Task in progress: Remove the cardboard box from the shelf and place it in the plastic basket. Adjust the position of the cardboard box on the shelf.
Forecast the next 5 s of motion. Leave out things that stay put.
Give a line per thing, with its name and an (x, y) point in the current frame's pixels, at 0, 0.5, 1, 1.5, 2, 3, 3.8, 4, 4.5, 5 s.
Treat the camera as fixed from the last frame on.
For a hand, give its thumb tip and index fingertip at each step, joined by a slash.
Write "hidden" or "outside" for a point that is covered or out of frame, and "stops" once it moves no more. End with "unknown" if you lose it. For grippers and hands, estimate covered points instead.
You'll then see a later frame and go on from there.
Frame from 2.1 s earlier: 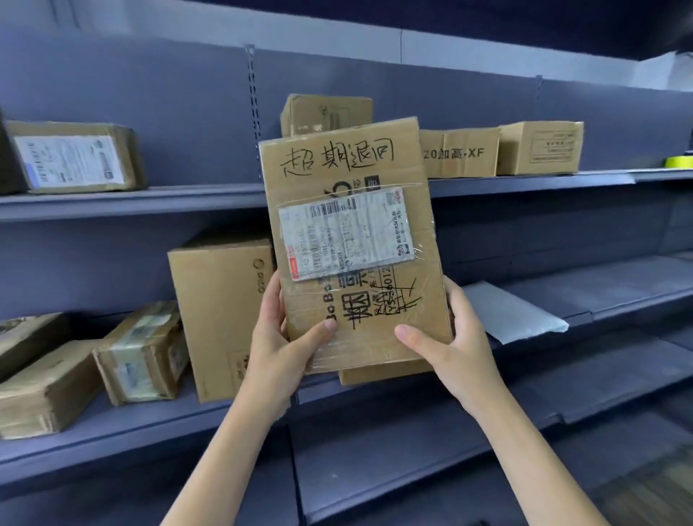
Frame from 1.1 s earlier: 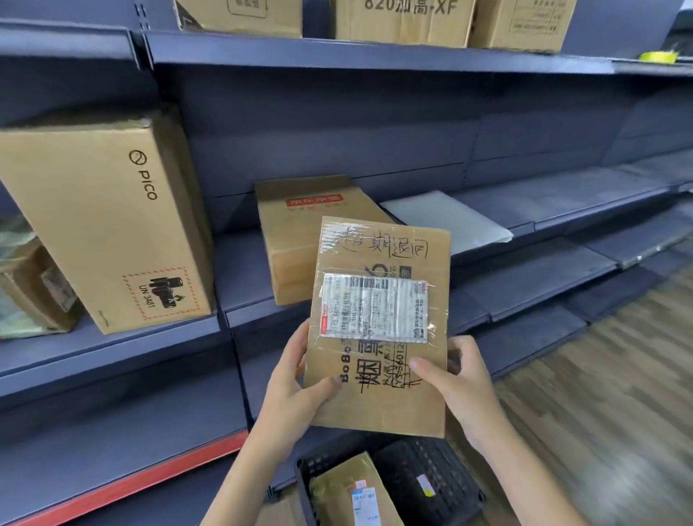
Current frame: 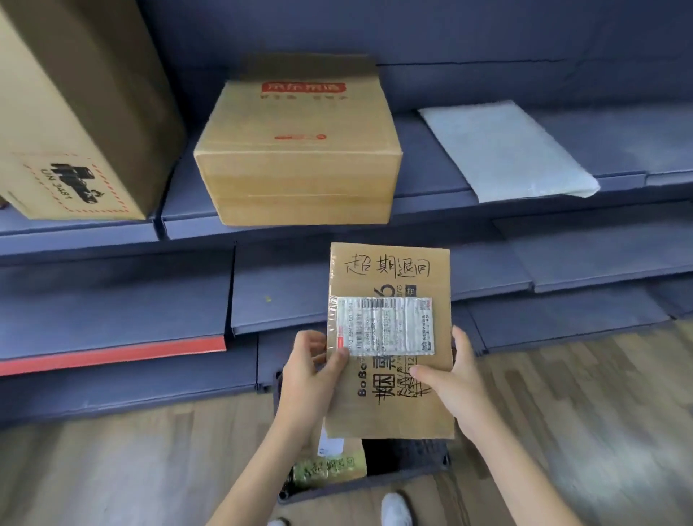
cardboard box with handwriting and crossed-out print: (390, 341) (414, 377) (399, 394) (394, 407) (389, 411) (383, 414) (383, 404) (383, 404) hidden hidden
left hand: (345, 343)/(333, 337) (392, 400)/(386, 388) (391, 414)/(381, 406) (387, 423)/(378, 416) (386, 426)/(374, 423) (388, 434)/(372, 423) (368, 398)/(360, 373) (362, 367)/(353, 345) (356, 301)/(343, 275) outside
right hand: (409, 366)/(443, 319) (429, 393)/(450, 362) (413, 400)/(421, 390) (407, 414)/(412, 405) (398, 415)/(416, 398) (393, 434)/(392, 409) (390, 395)/(385, 366) (389, 365)/(388, 334) (397, 278)/(396, 222) unknown

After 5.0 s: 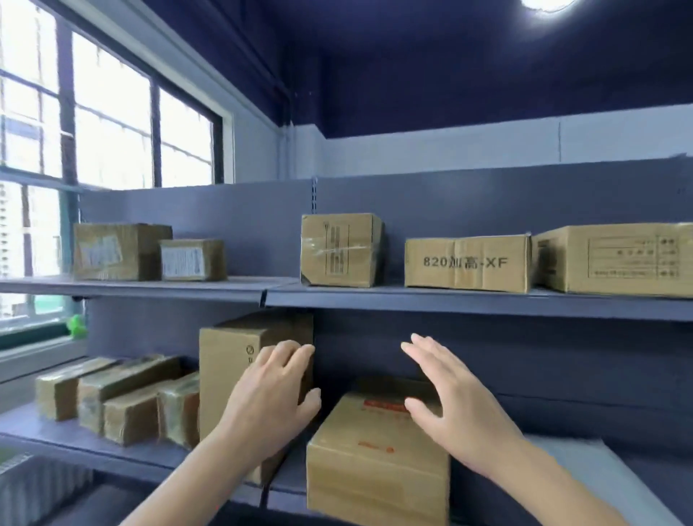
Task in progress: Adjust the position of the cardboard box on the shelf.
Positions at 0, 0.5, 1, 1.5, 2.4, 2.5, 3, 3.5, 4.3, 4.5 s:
cardboard box with red print and white label: (341, 251) (341, 251) (341, 251) (344, 250) (323, 209) (323, 210) (317, 233) (310, 237) (279, 222) (262, 222)
left hand: (323, 376)/(318, 330) (241, 318)/(241, 282) (241, 283)/(244, 255) (292, 269)/(295, 261) (282, 208)/(279, 174) (281, 208)/(282, 171) (273, 261)/(262, 242) (250, 250)/(222, 214) (229, 243)/(211, 214) (217, 244)/(198, 228)
right hand: (401, 389)/(394, 329) (325, 299)/(323, 250) (328, 286)/(336, 250) (349, 267)/(372, 255) (325, 229)/(345, 185) (329, 225)/(357, 192) (356, 265)/(361, 257) (354, 268)/(354, 257) (296, 257)/(322, 251) (247, 275)/(262, 253)

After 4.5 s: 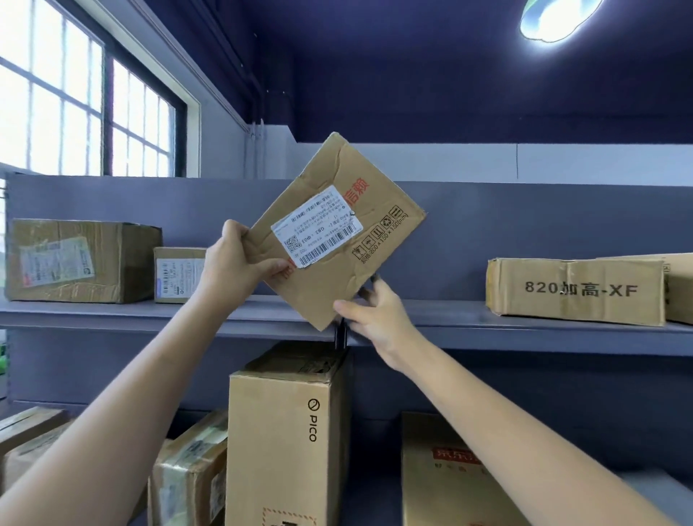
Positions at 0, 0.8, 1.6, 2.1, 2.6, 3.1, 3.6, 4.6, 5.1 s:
cardboard box with red print and white label: (331, 231) (370, 206) (373, 266) (365, 274) (377, 221) (357, 267) (342, 270) (315, 268) (300, 264)
left hand: (285, 260)/(253, 237) (315, 193)/(276, 171) (357, 259)/(341, 241) (302, 230)/(271, 215) (312, 229)/(306, 204) (301, 288)/(287, 208) (314, 267)/(309, 203) (292, 266)/(282, 218) (368, 275)/(357, 231)
right hand: (335, 307)/(346, 275) (449, 230)/(471, 226) (410, 241)/(427, 221) (414, 240)/(427, 210) (449, 241)/(474, 206) (406, 300)/(424, 219) (366, 280)/(387, 208) (330, 271)/(342, 220) (525, 274)/(522, 256)

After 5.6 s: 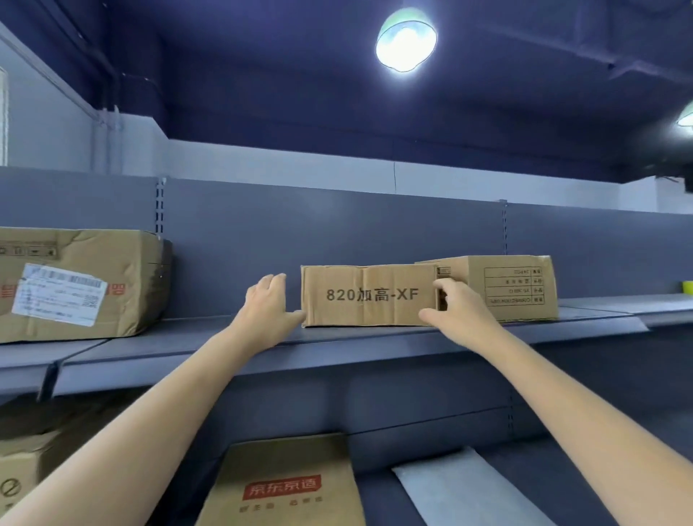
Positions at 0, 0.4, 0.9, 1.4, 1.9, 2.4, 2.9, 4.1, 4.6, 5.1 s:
820-XF cardboard box with yellow tape: (369, 295) (352, 297) (347, 261) (313, 226) (279, 264) (277, 290) (328, 201) (279, 210) (290, 233) (275, 263)
left hand: (300, 309)/(283, 278) (320, 312)/(307, 300) (295, 265)/(270, 229) (219, 238)/(149, 193) (190, 248)/(162, 208) (190, 261)/(190, 224) (245, 265)/(200, 234) (204, 261)/(113, 179) (169, 214)/(136, 168) (170, 259)/(139, 222)
right hand: (421, 307)/(431, 278) (418, 310)/(425, 294) (398, 265)/(437, 208) (372, 226)/(404, 207) (296, 282)/(311, 275) (312, 259)/(336, 250) (385, 229)/(394, 246) (347, 267)/(369, 253) (358, 264)/(370, 212) (332, 282)/(342, 233)

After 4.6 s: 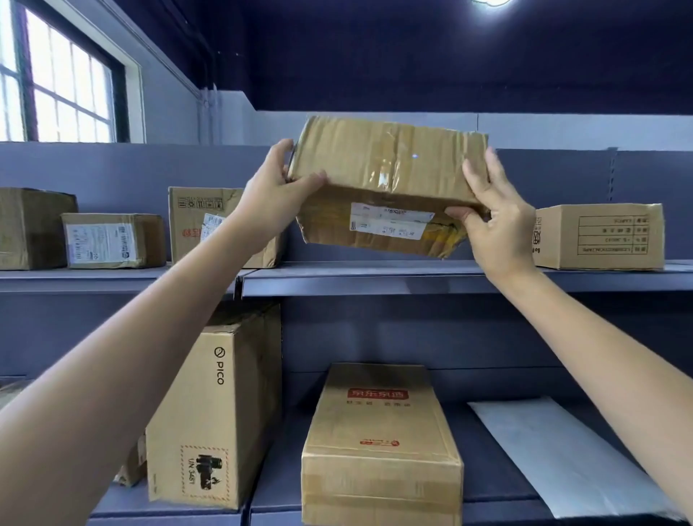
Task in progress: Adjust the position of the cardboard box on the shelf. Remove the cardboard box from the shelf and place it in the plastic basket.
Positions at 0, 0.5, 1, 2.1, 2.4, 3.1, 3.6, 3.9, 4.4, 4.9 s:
820-XF cardboard box with yellow tape: (388, 187) (373, 214) (373, 217) (361, 227) (359, 228) (347, 228) stops
cardboard box with printed table and diagonal label: (596, 236) (596, 236) (596, 236) (596, 236) (596, 236) (604, 231) (640, 230) (625, 232) (601, 216) (639, 189)
left hand: (323, 168)/(296, 136) (317, 202)/(291, 177) (314, 226)/(301, 192) (311, 255)/(321, 243) (317, 255)/(318, 245) (464, 208)/(450, 175) (563, 254)/(567, 242) (574, 271)/(563, 259) (537, 262)/(548, 236) (556, 217)/(566, 189)
right hand: (456, 206)/(470, 161) (432, 222)/(442, 181) (421, 200)/(457, 157) (389, 251)/(417, 213) (396, 244)/(420, 214) (639, 230)/(647, 205) (653, 259)/(690, 233) (632, 264)/(672, 245) (608, 261)/(647, 233) (617, 238)/(675, 149)

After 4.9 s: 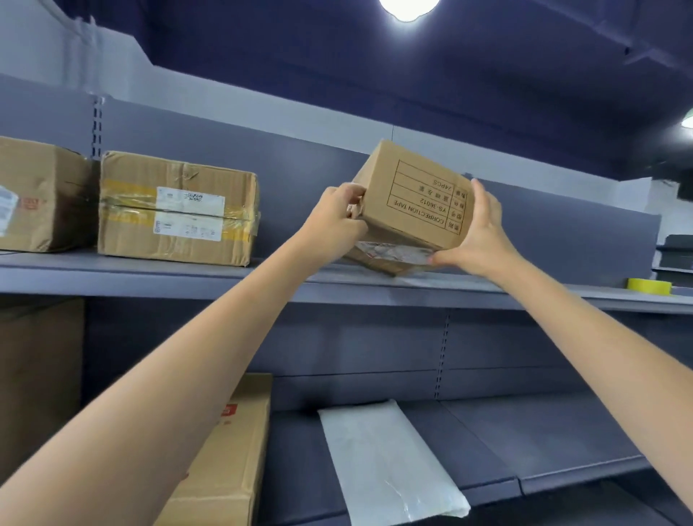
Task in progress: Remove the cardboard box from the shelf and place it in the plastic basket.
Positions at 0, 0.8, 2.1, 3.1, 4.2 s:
cardboard box with printed table and diagonal label: (409, 206) (403, 202) (358, 338) outside outside
left hand: (362, 226)/(376, 199) (353, 227)/(328, 220) (337, 352)/(314, 277) outside outside
right hand: (422, 256)/(475, 176) (480, 245)/(471, 242) (395, 348)/(391, 333) outside outside

